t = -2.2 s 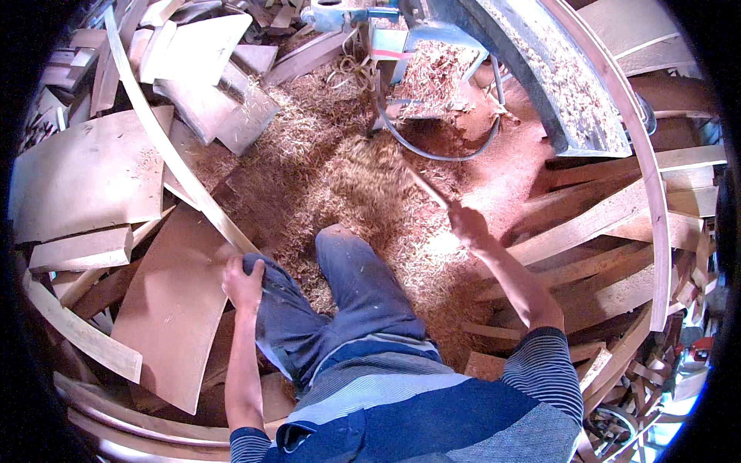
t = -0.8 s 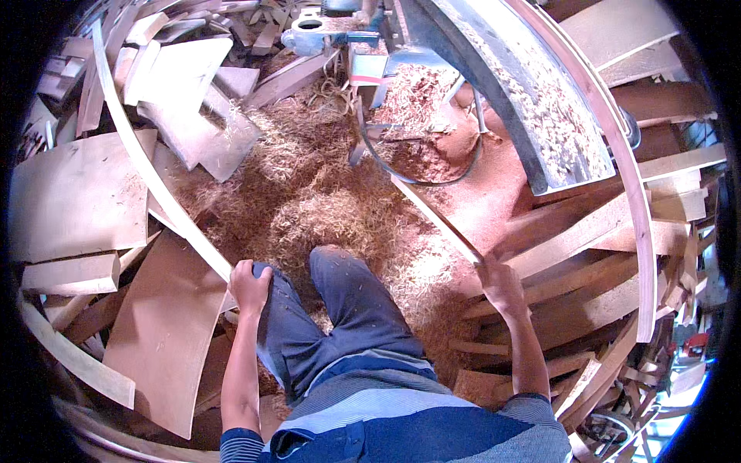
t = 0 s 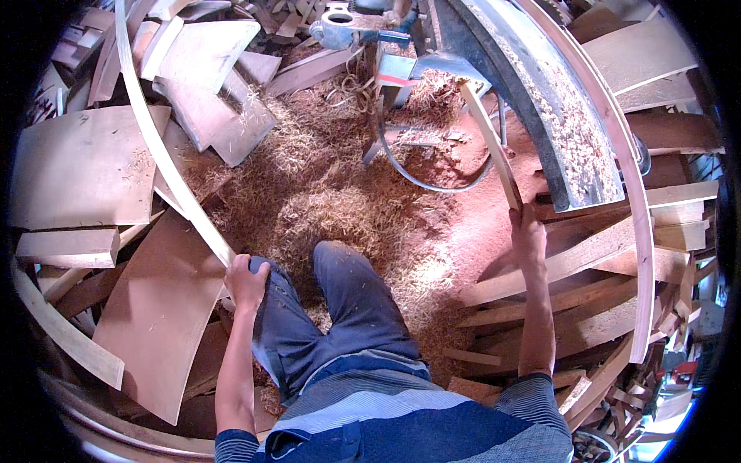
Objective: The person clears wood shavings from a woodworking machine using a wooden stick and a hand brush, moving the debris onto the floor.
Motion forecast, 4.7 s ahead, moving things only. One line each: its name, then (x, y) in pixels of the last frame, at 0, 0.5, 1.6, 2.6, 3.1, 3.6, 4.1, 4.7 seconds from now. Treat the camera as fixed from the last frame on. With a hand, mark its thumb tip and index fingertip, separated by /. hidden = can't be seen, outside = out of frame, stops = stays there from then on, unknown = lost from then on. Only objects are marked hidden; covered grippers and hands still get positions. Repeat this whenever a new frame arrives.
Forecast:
short wooden stick: (496, 150) (489, 103) (495, 153) (508, 155) (477, 136) (452, 153) (447, 133) (485, 107)
right hand: (514, 209)/(523, 213) (481, 118)/(490, 104) (516, 176)/(523, 173) (523, 194)/(533, 190) (485, 160)/(493, 162) (473, 203)/(482, 203) (442, 150)/(448, 158) (483, 122)/(492, 111)

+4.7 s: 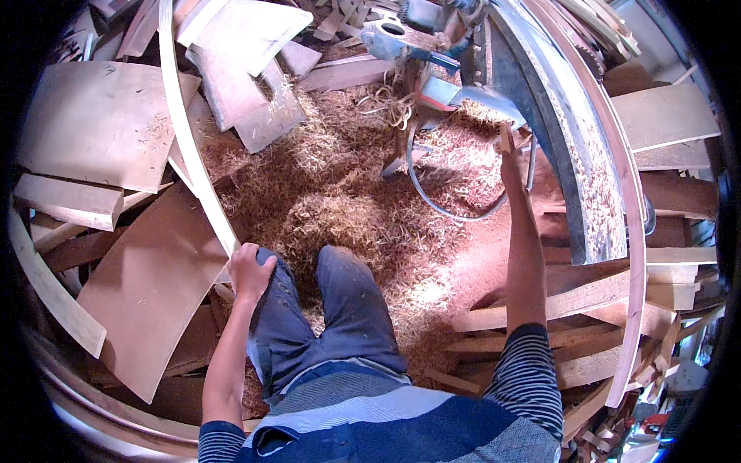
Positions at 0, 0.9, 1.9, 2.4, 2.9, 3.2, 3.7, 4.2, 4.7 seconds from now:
short wooden stick: (507, 141) (496, 143) (493, 176) (493, 147) (503, 214) (502, 164) (496, 206) (492, 137) (513, 170)
right hand: (503, 156)/(513, 146) (495, 160)/(504, 155) (498, 199)/(507, 198) (508, 171)/(514, 171) (514, 242)/(522, 243) (503, 184)/(509, 185) (508, 232)/(519, 232) (496, 155)/(503, 156) (517, 216)/(525, 219)

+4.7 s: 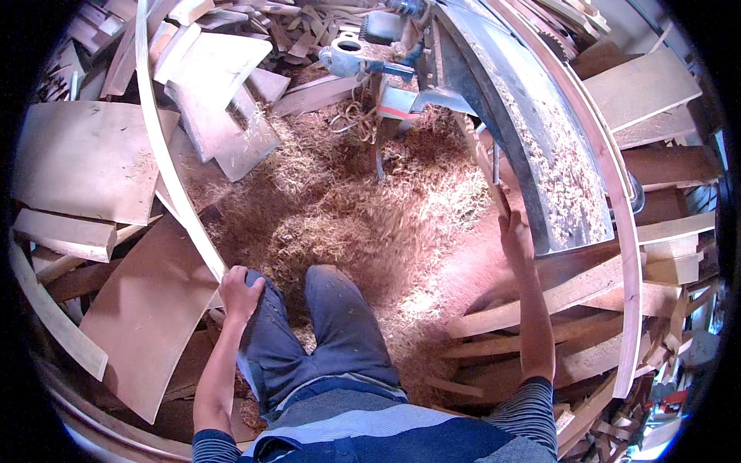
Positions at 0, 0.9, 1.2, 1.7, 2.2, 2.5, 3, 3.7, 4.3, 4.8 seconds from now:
short wooden stick: (487, 171) (471, 156) (438, 148) (446, 188) (418, 139) (468, 163) (476, 145) (469, 136) (493, 205) (451, 160)
right hand: (497, 217)/(506, 219) (484, 196)/(492, 196) (451, 174)/(458, 174) (470, 237)/(480, 237) (421, 154)/(427, 156) (469, 197)/(476, 197) (473, 161)/(481, 156) (472, 155)/(477, 153) (501, 230)/(509, 225) (459, 181)/(467, 175)

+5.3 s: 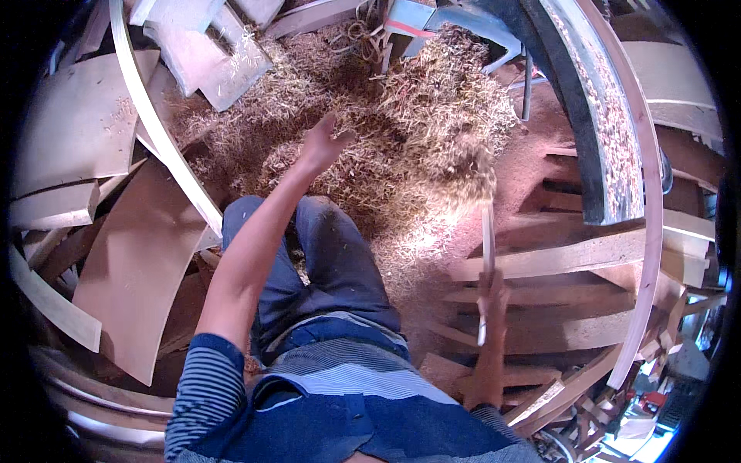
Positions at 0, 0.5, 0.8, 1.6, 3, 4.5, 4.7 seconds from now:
short wooden stick: (487, 249) (496, 238) (513, 226) (506, 221) (546, 148) (563, 109) (559, 111)
grey rubber drive belt: (384, 64) (408, 103) (474, 120) (476, 139) (528, 124) (529, 86) (529, 87)
left hand: (348, 133)/(329, 115) (422, 111)/(424, 115) (481, 103)/(489, 110) (493, 130)/(485, 121) (519, 102)/(521, 102) (265, 241)/(259, 230) (269, 236)/(264, 226)
right hand: (483, 272)/(489, 274) (477, 264)/(478, 265) (493, 244)/(492, 244) (484, 237)/(486, 238) (558, 124)/(545, 114) (566, 86)/(562, 82) (560, 83)/(557, 82)

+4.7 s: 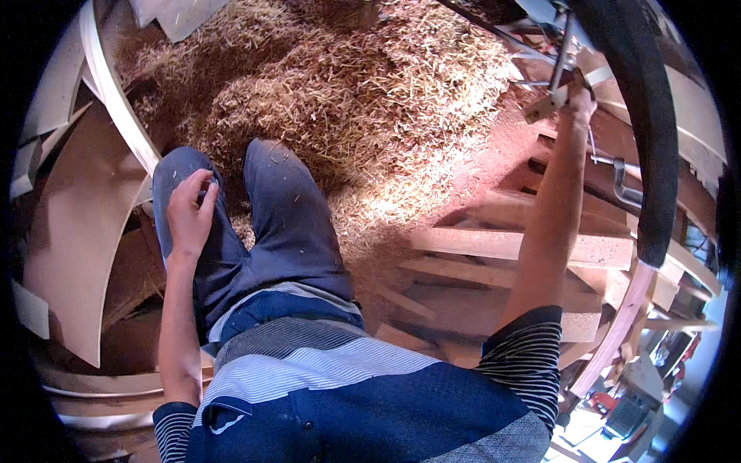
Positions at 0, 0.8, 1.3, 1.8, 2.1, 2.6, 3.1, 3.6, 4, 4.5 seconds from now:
short wooden stick: (564, 95) (514, 125) (482, 143) (502, 109) (503, 67) (497, 156) (498, 80) (482, 15) (497, 79) (476, 23)
grey rubber drive belt: (546, 60) (545, 81) (517, 121) (533, 78) (547, 45) (444, 118) stops
left hand: (212, 187)/(208, 175) (213, 180)/(208, 170) (221, 183)/(218, 172) (219, 183)/(216, 171) (218, 185)/(214, 172) (219, 185)/(215, 176) (218, 181)/(215, 173) (215, 198)/(210, 191) (220, 189)/(215, 179) (217, 190)/(213, 182)
right hand: (573, 68)/(569, 66) (553, 99)/(542, 89) (521, 123)/(515, 111) (542, 78)/(534, 72) (562, 56)/(555, 47) (498, 149)/(491, 144) (506, 125)/(513, 120) (489, 33)/(493, 36) (528, 123)/(534, 115) (485, 43)/(487, 41)

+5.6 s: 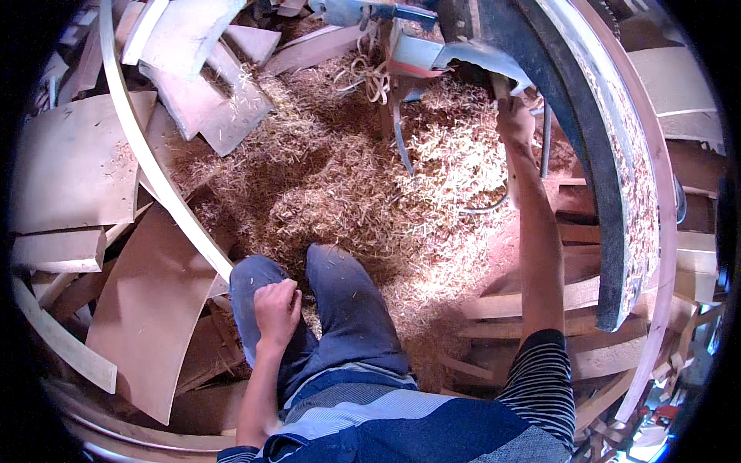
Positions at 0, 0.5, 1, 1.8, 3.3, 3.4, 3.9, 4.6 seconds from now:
short wooden stick: (504, 98) (476, 89) (476, 80) (494, 118) hidden hidden hidden (427, 249)
left hand: (296, 293)/(293, 289) (295, 301)/(290, 299) (295, 300)/(291, 296) (289, 292)/(284, 288) (269, 305)/(265, 300) (265, 311)/(261, 306) (253, 303)/(247, 295) (240, 268)/(235, 262)
right hand: (494, 92)/(498, 92) (474, 92)/(483, 96) (479, 79)/(484, 81) (507, 148)/(511, 150) (459, 204)/(461, 202) (447, 210)/(450, 205) (399, 257)/(403, 251) (444, 280)/(449, 275)

